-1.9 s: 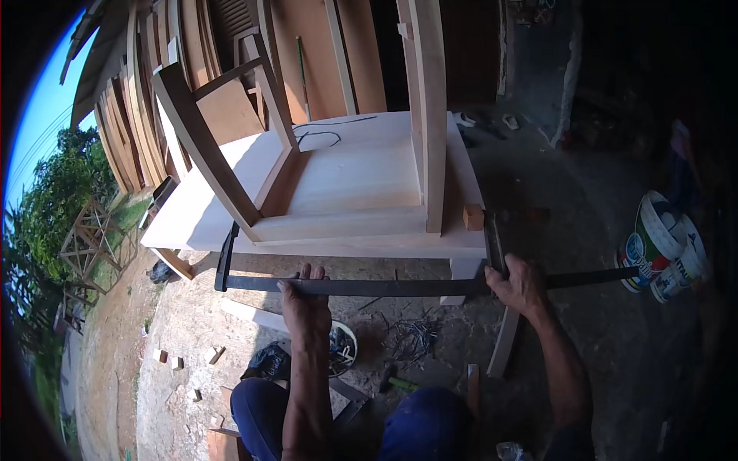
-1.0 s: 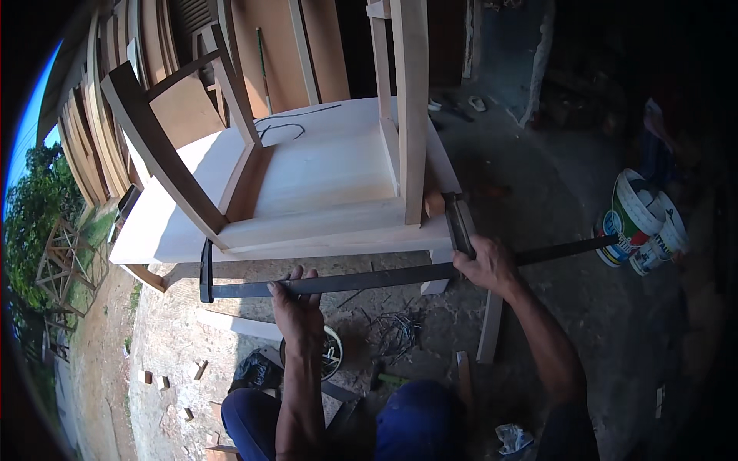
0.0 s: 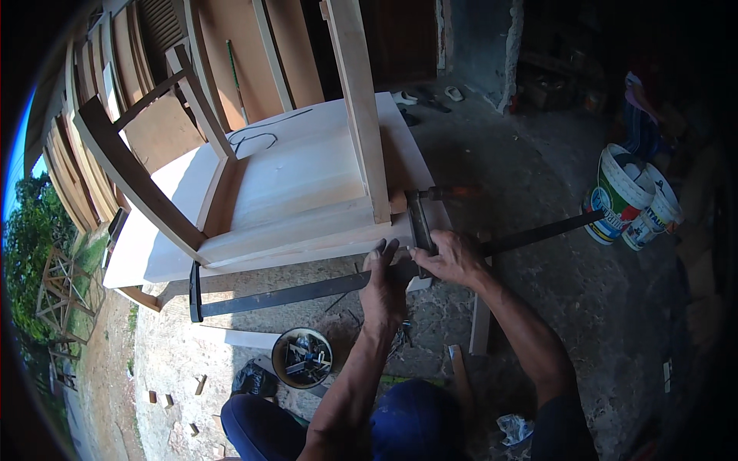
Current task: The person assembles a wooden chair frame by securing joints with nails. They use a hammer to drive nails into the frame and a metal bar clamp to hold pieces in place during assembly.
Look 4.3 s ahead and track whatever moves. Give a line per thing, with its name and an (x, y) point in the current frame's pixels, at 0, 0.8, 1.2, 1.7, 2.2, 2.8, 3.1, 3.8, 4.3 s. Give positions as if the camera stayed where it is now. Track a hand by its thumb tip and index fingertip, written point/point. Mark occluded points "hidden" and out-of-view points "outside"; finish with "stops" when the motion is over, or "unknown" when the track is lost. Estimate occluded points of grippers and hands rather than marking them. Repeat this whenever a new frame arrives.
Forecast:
long metal bar clamp: (378, 278) (354, 280) (340, 284) (343, 281) (375, 279) (378, 278) (379, 277) (385, 277) (354, 279)
left hand: (379, 251)/(389, 242) (364, 257)/(383, 251) (185, 243)/(183, 257) (201, 227)/(203, 249) (189, 233)/(190, 260) (194, 240)/(202, 243) (193, 241)/(202, 245) (315, 284)/(327, 304) (416, 253)/(426, 238)
right hand: (415, 253)/(432, 249) (427, 250)/(444, 251) (419, 252)/(437, 254) (426, 252)/(435, 250) (410, 257)/(435, 255) (421, 269)/(429, 250) (424, 281)/(419, 242) (429, 279)/(435, 257) (428, 274)/(426, 254)

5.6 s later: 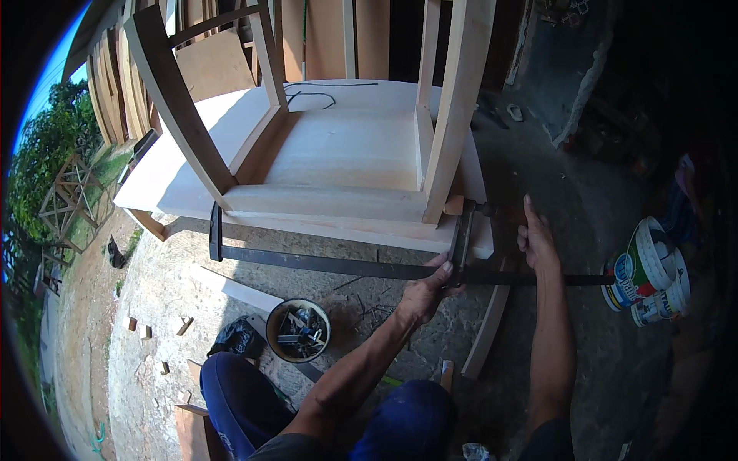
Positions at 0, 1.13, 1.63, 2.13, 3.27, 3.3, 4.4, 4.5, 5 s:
long metal bar clamp: (406, 272) (405, 271) (382, 264) (373, 267) (398, 271) (399, 270) (405, 271) stops
left hand: (448, 263)/(454, 254) (444, 264)/(452, 254) (437, 271)/(444, 276) (220, 167)/(227, 192) (201, 176)/(220, 178) stops
right hand: (521, 200)/(520, 211) (500, 219)/(503, 215) (500, 214)/(501, 211) (503, 217)/(507, 214) (502, 228)/(499, 222) (501, 228)/(498, 222) (500, 228)/(501, 222) (501, 221)/(504, 216) (503, 221)/(504, 207)

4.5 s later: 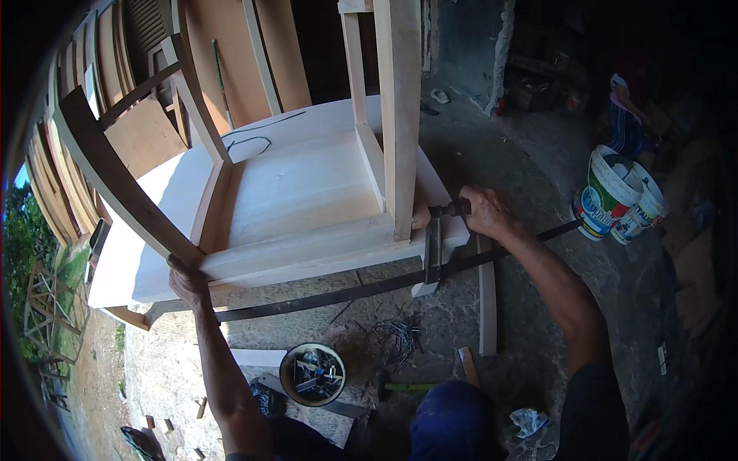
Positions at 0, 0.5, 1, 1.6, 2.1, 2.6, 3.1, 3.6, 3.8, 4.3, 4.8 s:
left hand: (167, 257)/(184, 252) (165, 257)/(182, 255) (166, 256)/(179, 254) (163, 258)/(177, 256) stops
right hand: (465, 205)/(466, 200) (467, 205)/(463, 192) (475, 222)/(473, 221) (465, 213)/(464, 208) (469, 214)/(463, 204) (470, 209)/(465, 201) (469, 209)/(465, 201) (464, 216)/(456, 210) (468, 221)/(465, 218) (468, 216)/(464, 213) (466, 215)/(468, 208)

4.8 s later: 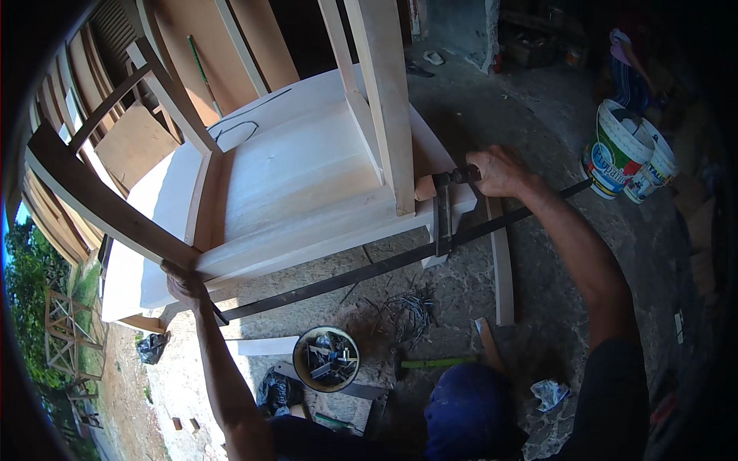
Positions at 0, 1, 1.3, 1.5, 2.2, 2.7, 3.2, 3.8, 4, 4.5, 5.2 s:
long metal bar clamp: (404, 258) (424, 250) stops
green-handled hammer: (424, 363) (424, 363) (424, 363) (424, 363) (417, 364) (417, 364) (484, 277) (496, 237) (482, 220) (486, 225) (457, 237)
left hand: (161, 263)/(175, 257) (202, 224)/(156, 225) (356, 209)/(344, 176) (392, 220)/(375, 196) (402, 216)/(376, 196) (447, 187)/(420, 186) (403, 218)/(378, 199) (408, 219)/(381, 200) (406, 219)/(379, 201) (407, 219)/(380, 200) (409, 208)/(397, 198)
right hand: (476, 177)/(477, 170) (529, 189)/(515, 148) (427, 376)/(416, 367) (409, 393)/(407, 386) (419, 368)/(415, 363) (426, 368)/(422, 361) (482, 284)/(481, 268) (493, 231)/(494, 213) (491, 217)/(489, 204) (484, 214)/(503, 207) (461, 235)/(464, 217)

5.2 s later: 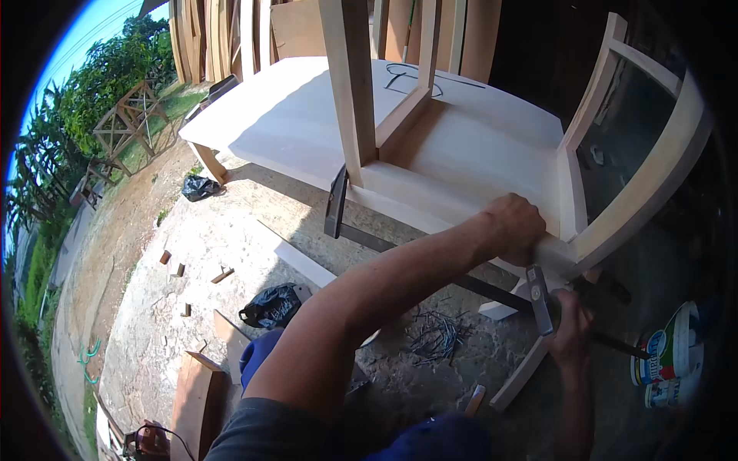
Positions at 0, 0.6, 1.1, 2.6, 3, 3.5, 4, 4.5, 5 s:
green-handled hammer: (547, 304) (389, 202) (395, 194) (490, 360) (530, 358) (643, 353) (639, 275) (600, 239) (593, 226)
left hand: (523, 254)/(519, 239) (528, 250)/(527, 239) (545, 259)/(546, 248) (266, 321)/(270, 320) (326, 269)/(324, 261) (556, 235)/(557, 238) (558, 241)/(554, 237) (563, 250)/(561, 246) (560, 254)/(562, 248)
right hand: (545, 306)/(558, 294) (419, 198)/(376, 207) (424, 193)/(383, 195) (480, 382)/(493, 358) (514, 378)/(538, 358) (612, 388)/(629, 348) (641, 337)/(663, 275) (622, 307)/(619, 243) (624, 298)/(613, 235)

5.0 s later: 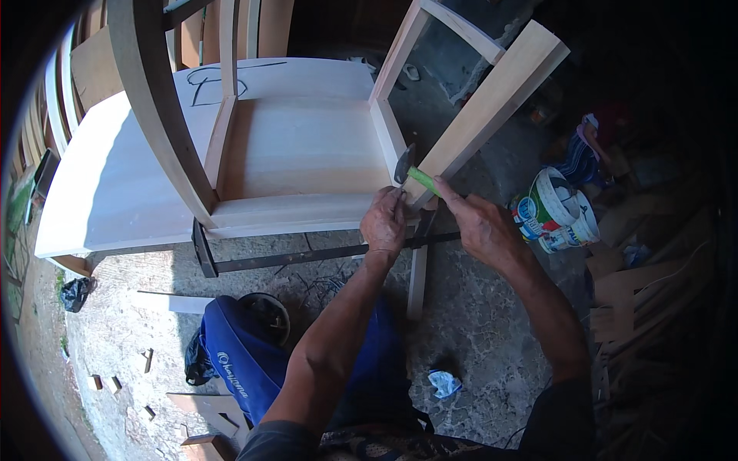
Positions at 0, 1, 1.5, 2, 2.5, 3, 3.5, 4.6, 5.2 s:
green-handled hammer: (420, 177) (418, 185) (422, 177) (423, 183) (400, 161) (413, 185) (409, 182) (417, 175) (392, 158)
left hand: (401, 198)/(400, 192) (404, 199)/(403, 194) (411, 197)/(398, 189) (392, 221)/(378, 203) (375, 218)/(356, 204) (375, 220)/(356, 204) (378, 220)/(360, 204) (374, 218)/(355, 203) (375, 217)/(361, 195)
right hand: (467, 218)/(440, 178) (466, 219)/(436, 185) (468, 216)/(443, 178) (470, 217)/(443, 181) (460, 207)/(428, 165) (461, 221)/(432, 186) (467, 206)/(437, 172) (454, 217)/(420, 180) (421, 199)/(407, 157)

